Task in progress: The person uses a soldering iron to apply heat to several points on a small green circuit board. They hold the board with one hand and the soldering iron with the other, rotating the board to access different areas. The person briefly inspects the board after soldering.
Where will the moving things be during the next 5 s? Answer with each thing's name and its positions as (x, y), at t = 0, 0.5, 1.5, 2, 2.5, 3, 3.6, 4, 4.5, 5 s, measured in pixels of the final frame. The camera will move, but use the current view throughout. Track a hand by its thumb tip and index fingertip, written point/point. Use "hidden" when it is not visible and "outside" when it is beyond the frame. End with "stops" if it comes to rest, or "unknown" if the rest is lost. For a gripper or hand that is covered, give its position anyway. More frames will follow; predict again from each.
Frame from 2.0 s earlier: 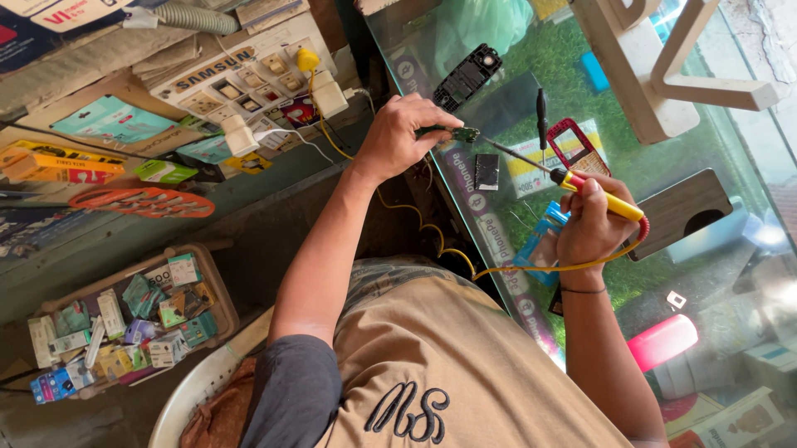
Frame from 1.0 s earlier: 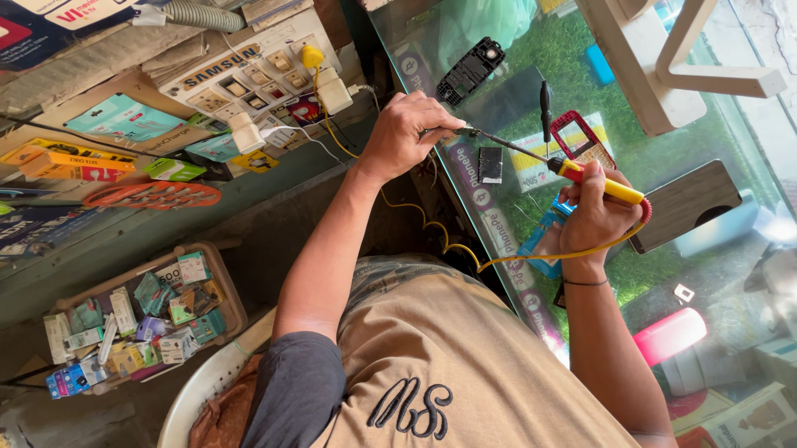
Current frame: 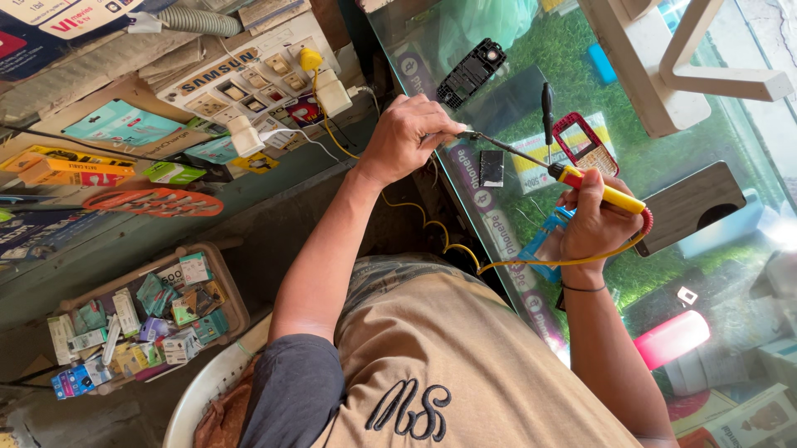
right hand: (598, 156)/(584, 164) (598, 156)/(584, 163) (597, 156)/(585, 163) (598, 159)/(584, 165) (603, 162)/(586, 166) (593, 165)/(585, 166) (580, 175)/(576, 175) stops

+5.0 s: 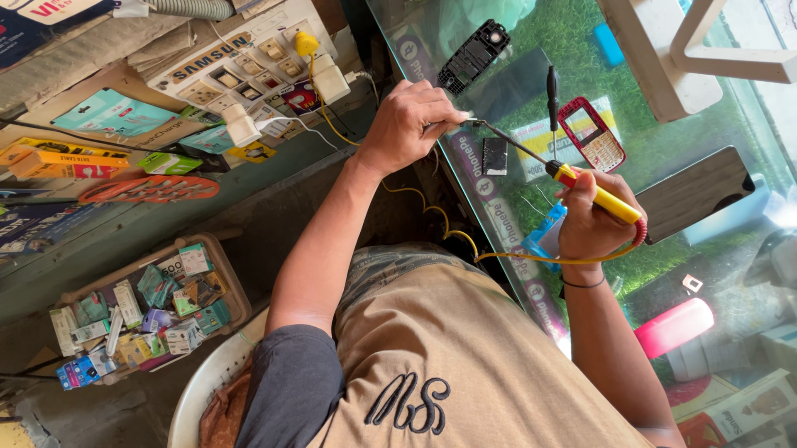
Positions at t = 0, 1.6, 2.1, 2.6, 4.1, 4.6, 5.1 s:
small green circuit board: (450, 122) (348, 220) (354, 211) (393, 211) (444, 314) (430, 313) (436, 315)
left hand: (465, 120)/(470, 115) (356, 218)/(344, 209) (362, 210)/(350, 201) (396, 217)/(384, 202) (437, 325)/(421, 283) (444, 314)/(421, 289) (452, 317)/(431, 293)

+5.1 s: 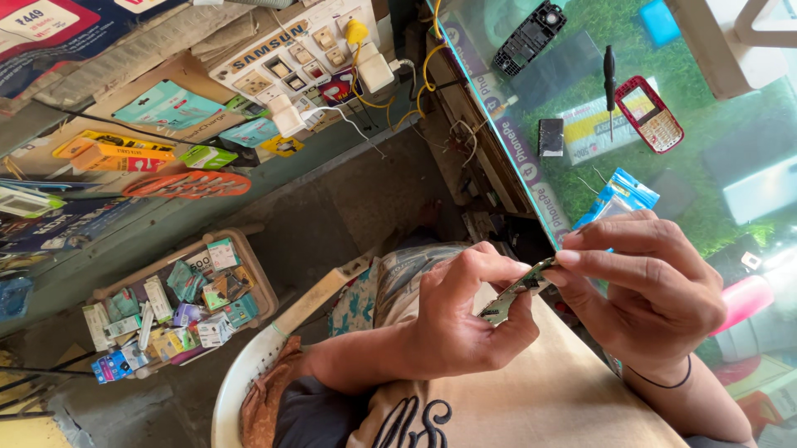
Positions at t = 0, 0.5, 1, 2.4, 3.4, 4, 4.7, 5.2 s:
small green circuit board: (518, 290) (531, 280) (543, 275) (561, 280) (468, 265) (472, 223) (483, 224) (508, 219)
black phone battery: (630, 264) (630, 264) (630, 264) (630, 264) (630, 264) (630, 264) (634, 286) (581, 272)
left hand: (530, 293)/(515, 267) (527, 289)/(523, 273) (533, 289)/(535, 273) (551, 302)/(553, 291) (489, 260)/(476, 242) (469, 227)/(466, 201) (481, 217)/(487, 202) (473, 185)/(509, 195)
right hand: (547, 266)/(576, 248) (570, 261)/(588, 246) (558, 270)/(593, 258) (585, 283)/(607, 265) (703, 245)/(751, 233) (608, 281)/(643, 252) (618, 284)/(642, 274) (566, 266)/(596, 255)

